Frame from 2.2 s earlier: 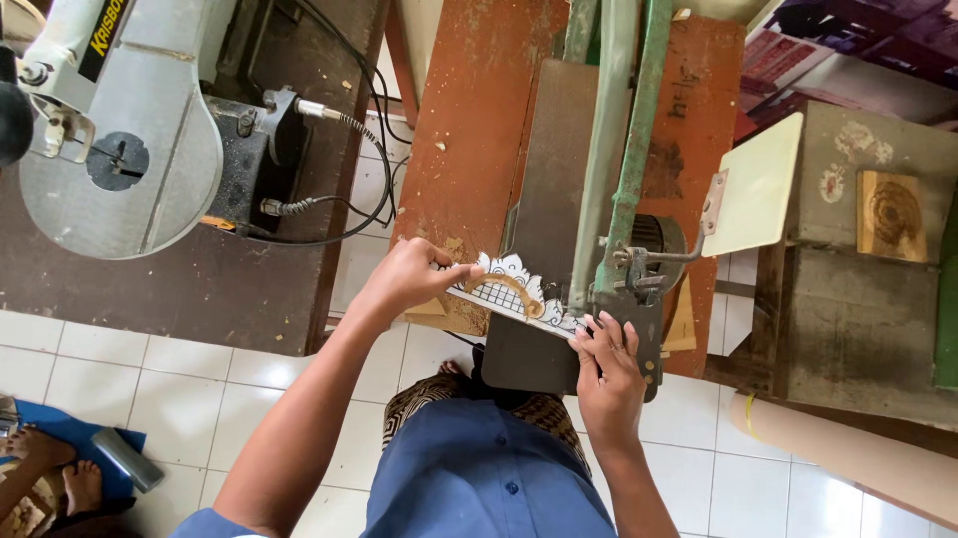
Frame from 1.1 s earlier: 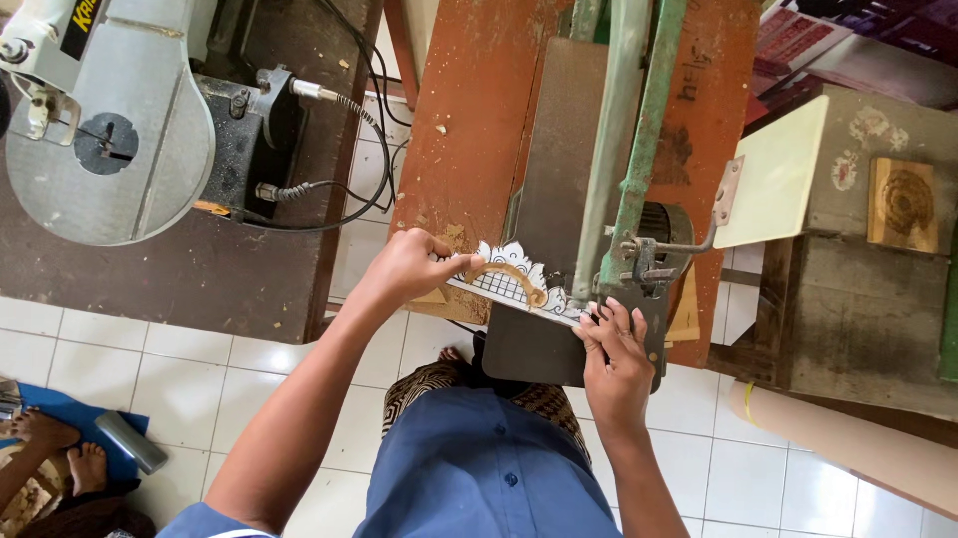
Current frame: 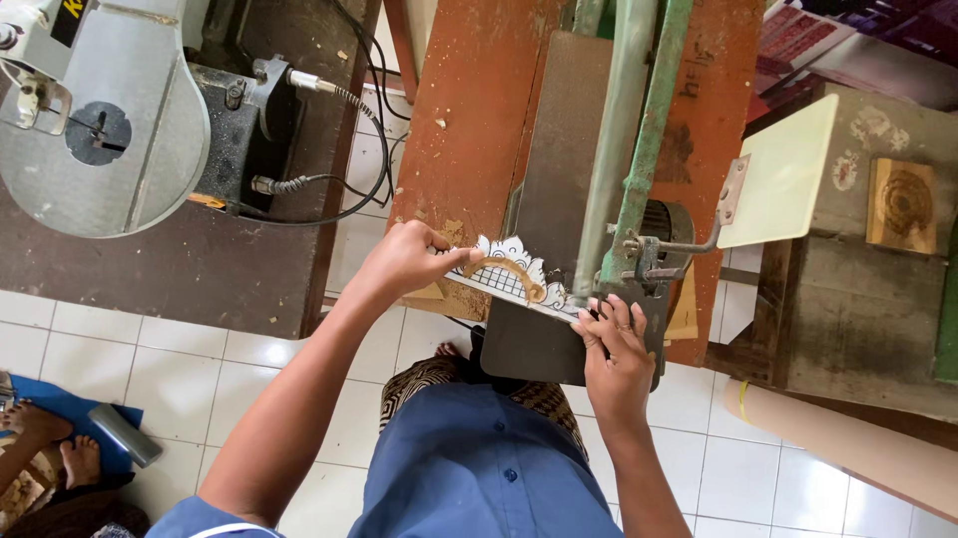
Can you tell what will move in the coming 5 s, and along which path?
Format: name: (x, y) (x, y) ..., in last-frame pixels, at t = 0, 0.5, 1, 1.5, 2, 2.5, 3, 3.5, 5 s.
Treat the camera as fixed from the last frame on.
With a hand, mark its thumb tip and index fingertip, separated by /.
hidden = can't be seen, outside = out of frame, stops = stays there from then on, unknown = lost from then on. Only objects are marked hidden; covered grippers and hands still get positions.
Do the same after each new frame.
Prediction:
wooden ornament with white paper pattern: (500, 273) (502, 272) (502, 268) (503, 266) (503, 265) (504, 261) (500, 273) (502, 278) (411, 422)
left hand: (474, 258)/(437, 280) (475, 255)/(440, 275) (475, 250)/(442, 271) (478, 247)/(444, 267) (479, 246)/(442, 266) (479, 242)/(446, 260) (474, 260)/(436, 282) (478, 258)/(437, 274) (339, 415)/(344, 469)
right hand: (575, 323)/(581, 317) (576, 325)/(582, 317) (574, 324)/(581, 313) (577, 322)/(580, 309) (577, 321)/(582, 312) (573, 322)/(580, 315) (575, 327)/(581, 315) (571, 336)/(578, 326) (650, 374)/(646, 356)

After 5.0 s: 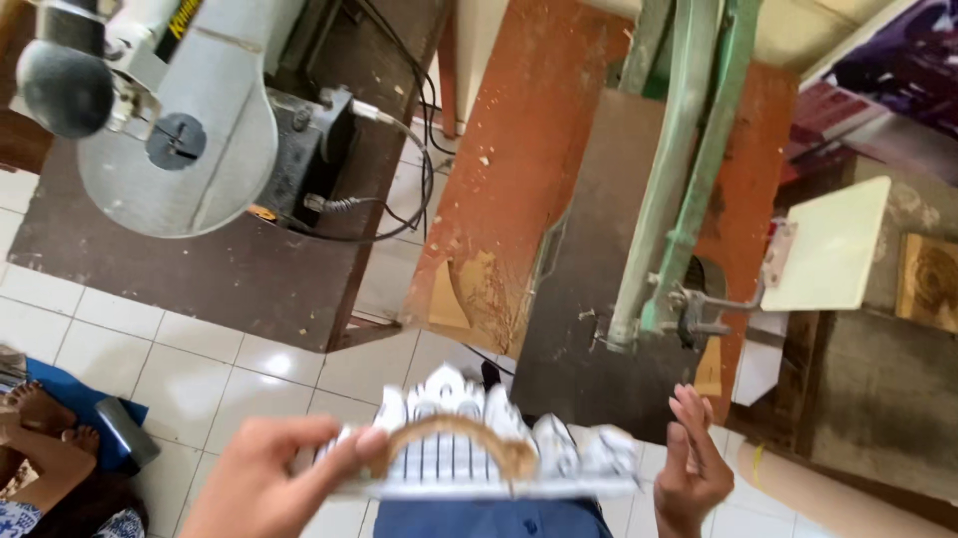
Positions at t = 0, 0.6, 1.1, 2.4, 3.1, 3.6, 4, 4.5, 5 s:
wooden ornament with white paper pattern: (446, 445) (450, 431) (509, 381) (587, 412) (591, 403) (597, 401) (606, 394) (614, 390) (614, 390)
left hand: (379, 431)/(375, 487) (386, 422)/(336, 482) (468, 394)/(457, 429) (576, 433)/(566, 452) (588, 429)/(577, 447) (598, 426)/(587, 446) (610, 426)/(607, 450) (622, 438)/(635, 451) (621, 456)/(636, 448)
right hand: (678, 423)/(675, 404) (680, 424)/(675, 411) (650, 429)/(655, 416) (593, 402)/(611, 363) (602, 391)/(610, 352) (606, 386)/(610, 347) (612, 383)/(611, 346) (574, 405)/(616, 340) (566, 413)/(614, 347)

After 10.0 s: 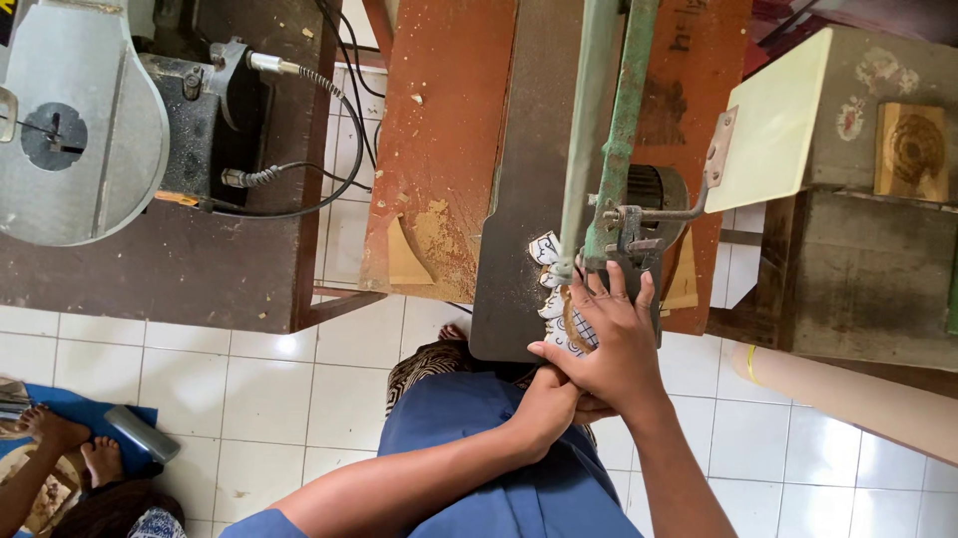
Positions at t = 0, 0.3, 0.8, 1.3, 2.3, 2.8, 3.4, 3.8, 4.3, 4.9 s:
left hand: (588, 381)/(611, 372) (598, 378)/(618, 357) (611, 379)/(613, 373) (616, 373)/(629, 344) (620, 366)/(625, 337) (616, 369)/(630, 348) (610, 371)/(627, 357) (606, 374)/(625, 364) (594, 373)/(614, 367) (594, 369)/(610, 354)

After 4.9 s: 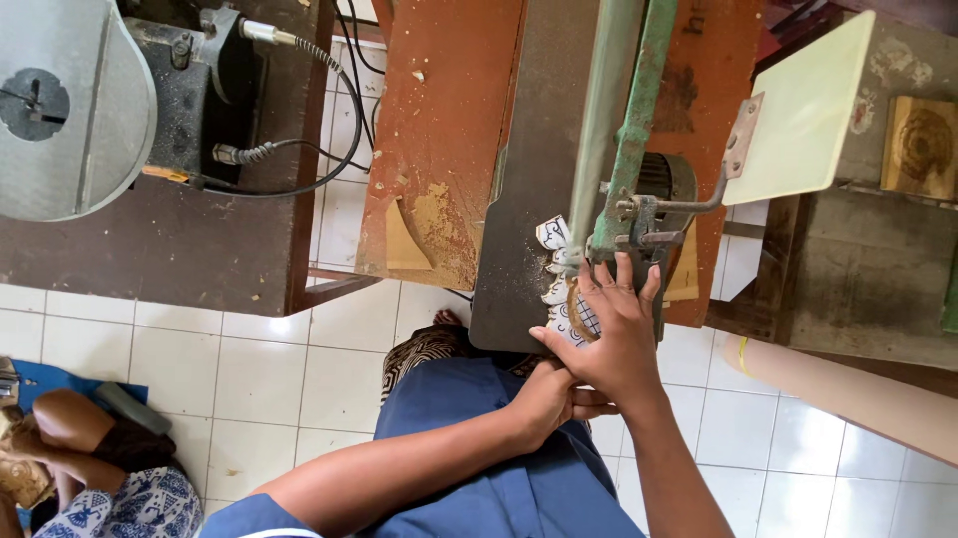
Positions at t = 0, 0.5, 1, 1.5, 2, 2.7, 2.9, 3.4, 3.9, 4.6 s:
wooden ornament with white paper pattern: (582, 314) (586, 334) (524, 416) outside outside (389, 527) (412, 491) (409, 494) (458, 391) (468, 357)
left hand: (594, 361)/(611, 345) (582, 388)/(600, 389) (491, 433)/(466, 449) outside outside outside outside/(286, 537) outside/(288, 527) (421, 390)/(409, 407) (447, 374)/(415, 390)
right hand: (534, 335)/(580, 270) (537, 351)/(589, 282) (667, 388)/(683, 345) (616, 392)/(601, 371) (603, 379)/(594, 361) (599, 377)/(587, 359) (606, 385)/(573, 367) (610, 435)/(574, 395) (589, 368)/(551, 389) (547, 352)/(563, 327)

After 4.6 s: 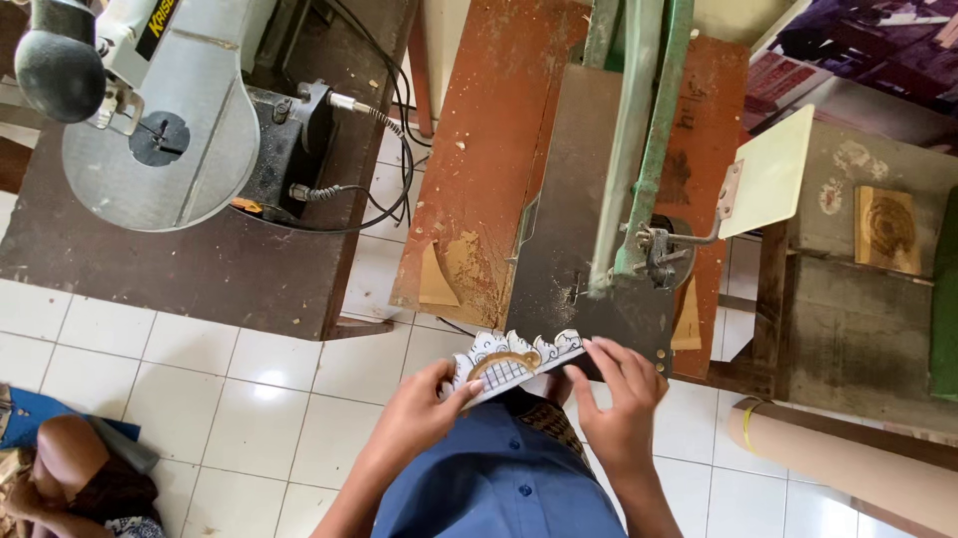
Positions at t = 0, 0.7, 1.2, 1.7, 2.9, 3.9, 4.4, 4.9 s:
wooden ornament with white paper pattern: (500, 369) (514, 365) (494, 302) (508, 268) (559, 244) (567, 249) stops
left hand: (480, 384)/(449, 399) (494, 387)/(472, 400) (491, 304)/(454, 282) (516, 245)/(469, 178) (571, 178)/(553, 145) (595, 181)/(583, 146) (599, 181)/(590, 146) (598, 184)/(591, 144)
right hand: (571, 368)/(585, 345) (553, 369)/(573, 333) (552, 371)/(555, 340) (545, 374)/(550, 335) (521, 357)/(539, 315) (521, 355)/(544, 313) stops

